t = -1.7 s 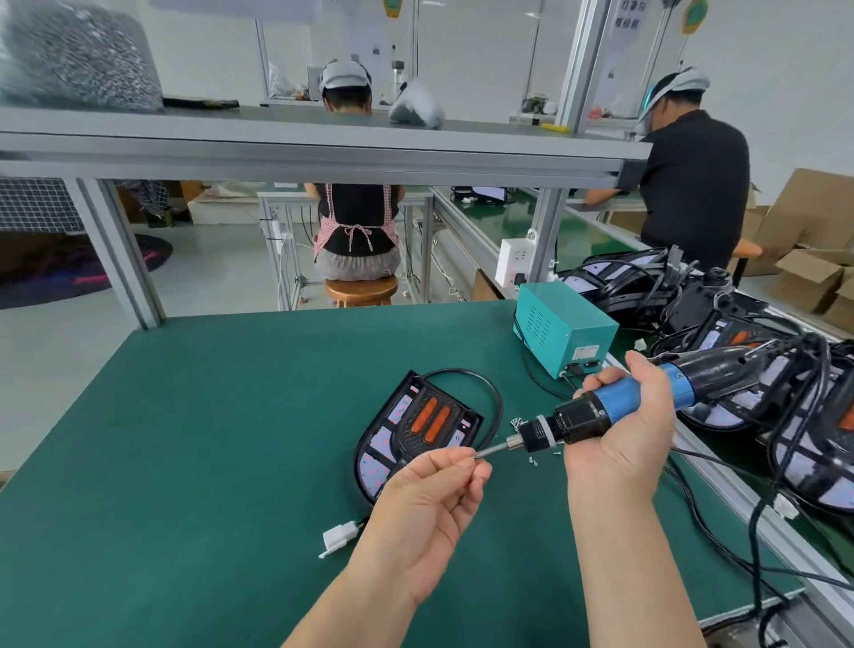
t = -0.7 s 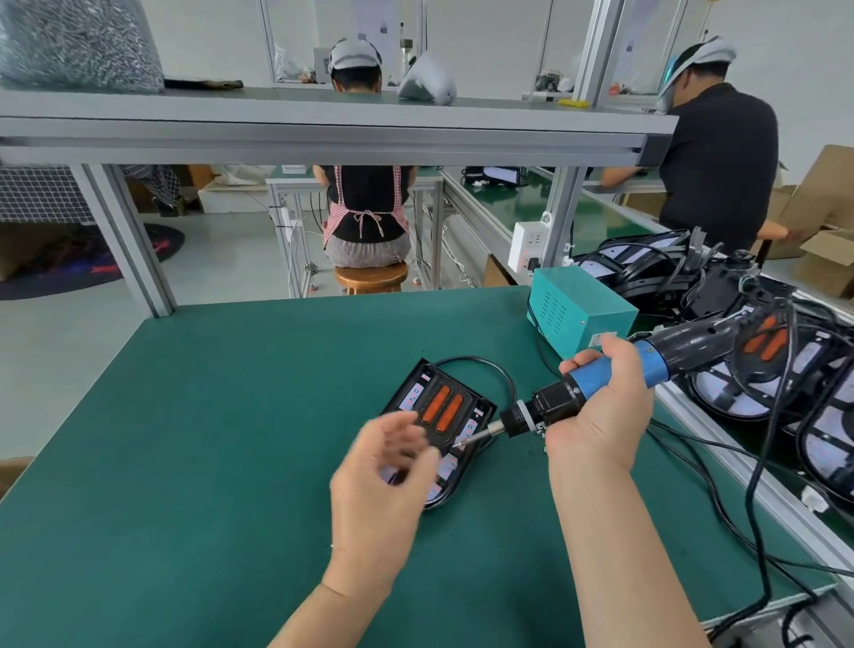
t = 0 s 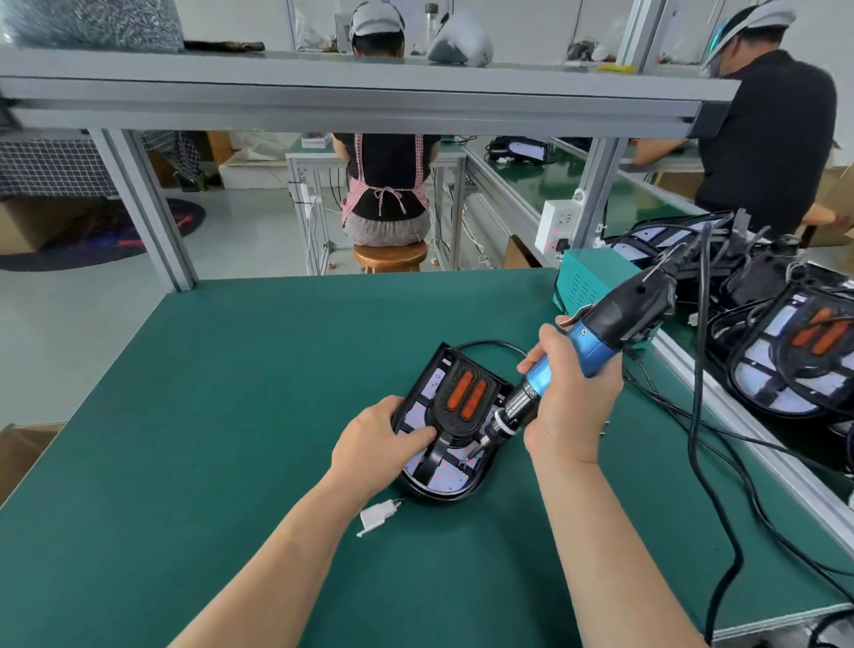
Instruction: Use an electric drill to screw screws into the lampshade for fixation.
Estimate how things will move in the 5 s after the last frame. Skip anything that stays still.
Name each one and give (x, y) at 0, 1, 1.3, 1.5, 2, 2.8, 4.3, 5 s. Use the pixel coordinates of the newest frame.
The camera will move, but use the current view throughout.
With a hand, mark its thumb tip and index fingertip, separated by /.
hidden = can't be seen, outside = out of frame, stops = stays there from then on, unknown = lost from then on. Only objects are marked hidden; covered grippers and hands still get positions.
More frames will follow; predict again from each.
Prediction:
blue and black electric screwdriver: (574, 354) (531, 351) (555, 354) (593, 341) (691, 412) (694, 426) (694, 387) (671, 406)
black lamp with orange strips and cable: (451, 422) (450, 423) (452, 423) (457, 424) (472, 407) stops
left hand: (436, 426)/(421, 421) (428, 426)/(418, 424) (430, 428)/(421, 426) (436, 428)/(427, 424) (430, 394)/(426, 356) (576, 430)/(581, 434) (547, 449)/(553, 425) (535, 428)/(552, 417)
right hand: (546, 330)/(563, 327) (486, 342)/(503, 338) (512, 341)/(527, 326) (554, 325)/(569, 311) (691, 376)/(692, 383) (699, 390)/(694, 387) (694, 342)/(695, 350) (661, 367)/(666, 378)

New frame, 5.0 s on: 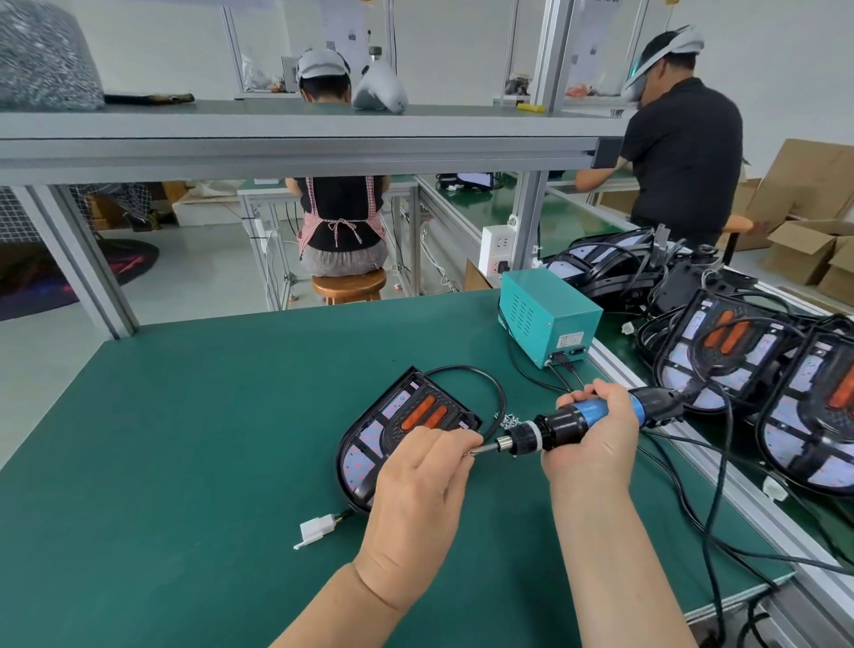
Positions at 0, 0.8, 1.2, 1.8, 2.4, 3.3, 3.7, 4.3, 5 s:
blue and black electric screwdriver: (594, 414) (574, 374) (539, 306) (496, 292) (477, 283) (461, 292) (478, 290) (619, 392) (632, 408)
black lamp with orange strips and cable: (400, 428) (400, 428) (406, 437) (403, 434) (404, 436) (407, 439) (404, 441) (400, 453) (393, 439)
small silver screw: (470, 453) (445, 429) (427, 379) (414, 379) (406, 381) hidden hidden hidden hidden
left hand: (465, 448)/(477, 436) (393, 407)/(364, 403) (419, 428)/(409, 416) (421, 426)/(409, 415) (421, 424)/(409, 416) (421, 425)/(405, 418) (418, 425)/(408, 415) (415, 417)/(403, 403) (516, 437)/(525, 440)
right hand: (583, 378)/(587, 388) (565, 340)/(572, 349) (524, 278)/(541, 280) (473, 275)/(488, 275) (450, 270)/(467, 272) (431, 283)/(445, 286) (446, 272)/(465, 272) (632, 353)/(624, 368) (644, 373)/(630, 381)

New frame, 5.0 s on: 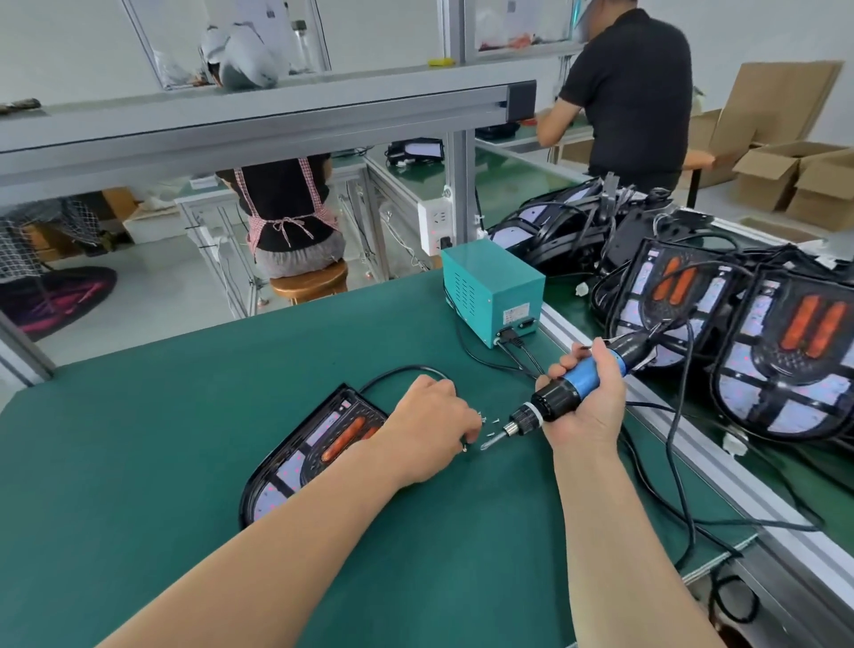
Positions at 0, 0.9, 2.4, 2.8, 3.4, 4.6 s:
blue and black electric screwdriver: (580, 379) (571, 371) hidden (459, 415) (410, 345) (346, 350)
black lamp with orange strips and cable: (315, 456) (315, 456) (315, 456) (315, 456) (339, 473) (341, 479)
small silver screw: hidden (420, 469) (312, 522) (291, 534) (299, 461) (268, 484)
left hand: (463, 430)/(474, 430) (425, 475)/(422, 468) (318, 526)/(301, 499) (298, 526)/(279, 489) (273, 491)/(240, 458) (299, 497)/(288, 460)
right hand: (589, 340)/(576, 352) (578, 329)/(561, 342) unknown

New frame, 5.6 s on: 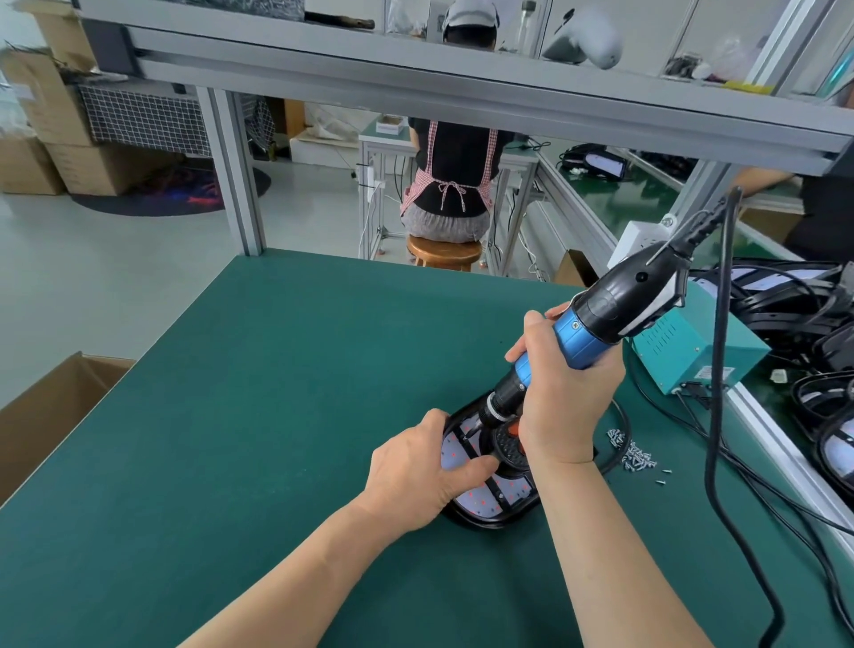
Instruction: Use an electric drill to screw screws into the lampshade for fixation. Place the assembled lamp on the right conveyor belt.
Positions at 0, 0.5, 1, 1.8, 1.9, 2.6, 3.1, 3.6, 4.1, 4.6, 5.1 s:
blue and black electric screwdriver: (574, 338) (559, 348) (578, 351) (784, 474) (789, 490) (764, 488) (737, 497) (736, 503) (755, 524) stops
black lamp with orange strips and cable: (499, 457) (498, 457) (499, 456) (510, 448) (509, 449) (506, 448) (503, 446) (501, 443) (494, 433) (491, 419) (496, 409)
left hand: (491, 453)/(439, 446) (490, 452)/(439, 443) (494, 456)/(448, 440) (488, 453)/(453, 437) (488, 452)/(453, 435) (485, 451)/(452, 438) (481, 452)/(453, 439) (448, 431)/(448, 444) (431, 422)/(432, 446) (424, 415)/(418, 439) (424, 407)/(419, 443)
right hand: (534, 314)/(552, 320) (518, 322)/(532, 326) (537, 315)/(553, 310) (797, 422)/(796, 439) (803, 442)/(801, 456) (724, 462)/(808, 486) (706, 476)/(796, 482) (719, 480)/(784, 488) (579, 458)/(606, 442) (519, 442)/(550, 417) (520, 420)/(562, 383)

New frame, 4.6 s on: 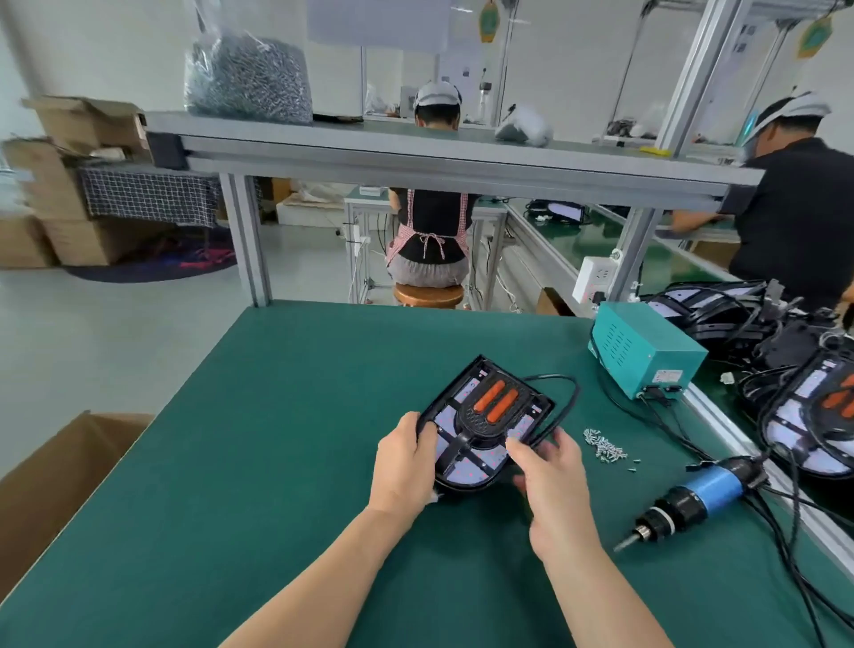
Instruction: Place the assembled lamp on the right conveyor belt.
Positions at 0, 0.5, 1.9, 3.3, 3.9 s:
black lamp with orange strips and cable: (482, 422) (484, 411) hidden hidden outside
right hand: (506, 438)/(531, 417) (505, 419)/(537, 387) unknown

